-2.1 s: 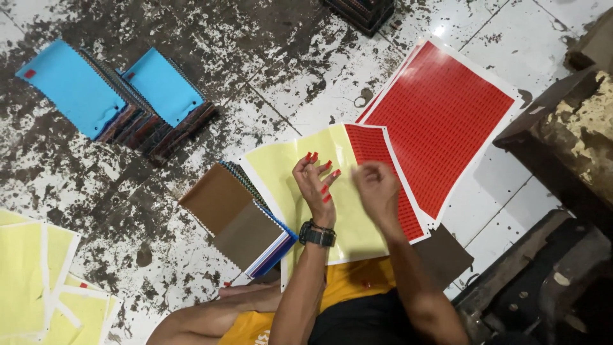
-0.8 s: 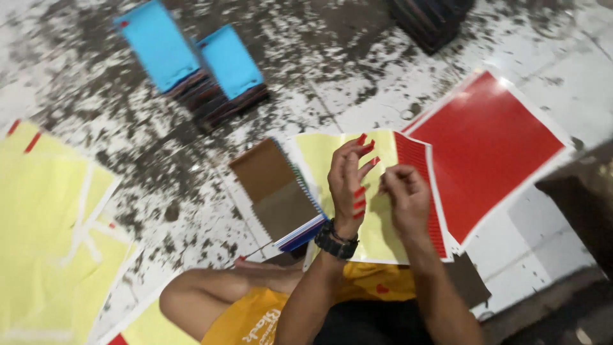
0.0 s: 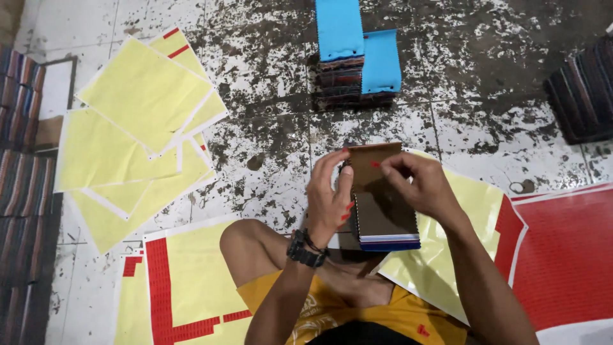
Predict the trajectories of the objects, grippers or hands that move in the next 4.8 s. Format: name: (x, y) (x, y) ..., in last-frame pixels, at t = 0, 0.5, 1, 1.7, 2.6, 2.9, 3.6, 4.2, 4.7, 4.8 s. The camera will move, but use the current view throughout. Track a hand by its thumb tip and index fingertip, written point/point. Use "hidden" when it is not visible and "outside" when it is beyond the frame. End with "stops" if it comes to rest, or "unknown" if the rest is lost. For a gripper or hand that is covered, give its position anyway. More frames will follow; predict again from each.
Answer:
left hand: (347, 167)/(352, 155) (331, 172)/(338, 165) (337, 161)/(350, 154) (331, 165)/(339, 136) (335, 164)/(348, 143) (326, 164)/(339, 151) (339, 158)/(349, 155) (322, 157)/(337, 146) (330, 163)/(344, 141) (333, 162)/(347, 142)
right hand: (385, 173)/(383, 168) (361, 160)/(361, 157) (362, 159)/(361, 154) (361, 180)/(359, 167) (360, 161)/(357, 159) (363, 157)/(361, 156) (366, 151)/(366, 146) (367, 153)/(371, 152) (364, 166)/(362, 162) (362, 168)/(360, 163)

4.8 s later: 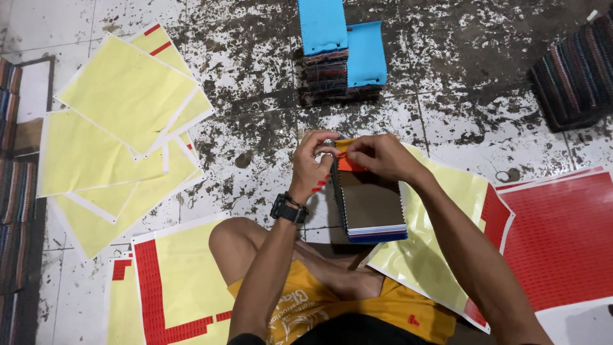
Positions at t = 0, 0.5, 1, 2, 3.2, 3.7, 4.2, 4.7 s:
left hand: (323, 156)/(336, 135) (320, 157)/(333, 151) (328, 152)/(343, 147) (332, 154)/(335, 129) (333, 154)/(344, 149) (322, 157)/(335, 148) (324, 142)/(328, 131) (324, 126)/(326, 123)
right hand: (353, 160)/(350, 155) (352, 153)/(350, 151) (352, 152)/(351, 146) (354, 163)/(351, 159) (351, 152)/(353, 151) (353, 144)/(356, 144) (354, 167)/(356, 160) (353, 161)/(352, 160)

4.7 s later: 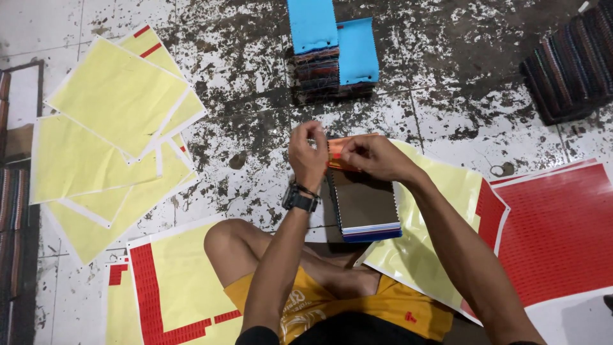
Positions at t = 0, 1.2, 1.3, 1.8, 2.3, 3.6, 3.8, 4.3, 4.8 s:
left hand: (317, 128)/(319, 124) (313, 141)/(320, 132) (319, 133)/(324, 125) (315, 124)/(317, 122) (311, 148)/(320, 144) (327, 129)/(335, 126) (323, 124)/(333, 125) (304, 137)/(307, 131) (319, 152)/(333, 148)
right hand: (347, 162)/(346, 161) (356, 154)/(361, 154) (350, 173)/(350, 162) (346, 166)/(343, 166) (347, 149)/(349, 149) (345, 173)/(342, 166) (344, 171)/(340, 168) (345, 157)/(343, 157) (344, 153)/(346, 152)

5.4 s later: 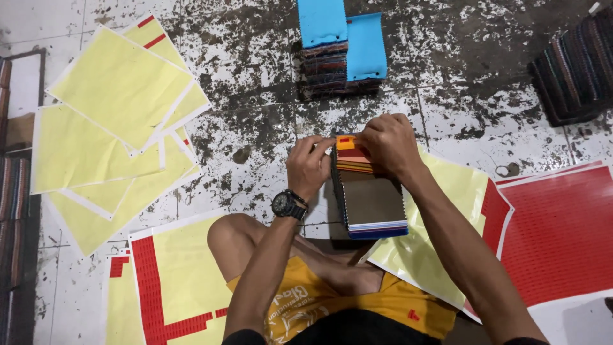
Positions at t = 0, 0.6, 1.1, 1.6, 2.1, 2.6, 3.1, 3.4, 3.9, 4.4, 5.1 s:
multicolored fabric swatch book: (371, 187) (370, 188) (367, 189) (361, 184) (364, 183) (360, 170) stops
partly peeled yellow sheet of red stickers: (442, 219) (442, 219) (442, 219) (442, 219) (442, 219) (442, 219) (430, 225) (433, 224) (444, 224) stops
left hand: (321, 149)/(332, 141) (338, 154)/(338, 153) (327, 143)/(336, 150) (338, 155)/(340, 149) (338, 156)/(339, 148) (418, 182)/(424, 174) (463, 218)/(473, 195) (458, 225)/(472, 204) (472, 220)/(470, 213) (467, 212)/(468, 200) (471, 199)/(464, 181)
right hand: (362, 141)/(365, 139) (363, 176)/(360, 160) (359, 165)/(353, 147) (368, 200)/(366, 195) (346, 241)/(357, 200) (483, 202)/(491, 189) (463, 206)/(473, 210) (464, 209)/(475, 214) (475, 220)/(472, 220) (464, 216)/(471, 217) (470, 210)/(476, 213)

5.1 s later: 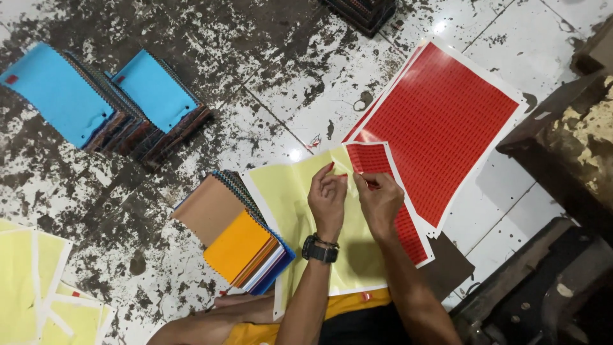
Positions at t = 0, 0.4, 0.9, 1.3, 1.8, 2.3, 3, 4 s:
left hand: (346, 178)/(331, 164) (347, 178)/(324, 157) (352, 181)/(322, 151) (342, 178)/(313, 155) (314, 166)/(300, 153) (310, 169)/(296, 157) (303, 166)/(299, 155) (145, 274)/(129, 258)
right hand: (358, 179)/(363, 178) (355, 172)/(362, 171) (357, 181)/(356, 175) (354, 175)/(359, 171) (329, 192)/(331, 191) (352, 166)/(356, 165) (321, 201)/(326, 196) (170, 236)/(173, 232)

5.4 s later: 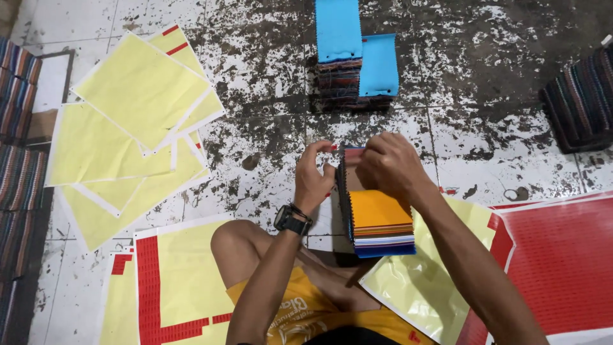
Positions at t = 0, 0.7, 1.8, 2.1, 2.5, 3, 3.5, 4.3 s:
left hand: (324, 166)/(330, 144) (324, 162)/(334, 149) (324, 165)/(328, 139) (334, 165)/(341, 139) (328, 163)/(342, 154) (340, 161)/(347, 157) (334, 153)/(332, 134) (336, 159)/(346, 155)
right hand: (361, 161)/(364, 158) (358, 161)/(356, 160) (364, 181)/(365, 174) (360, 167)/(357, 164) (360, 159)/(359, 160) (365, 153)/(363, 146) (360, 166)/(359, 160) (357, 157)/(358, 159)

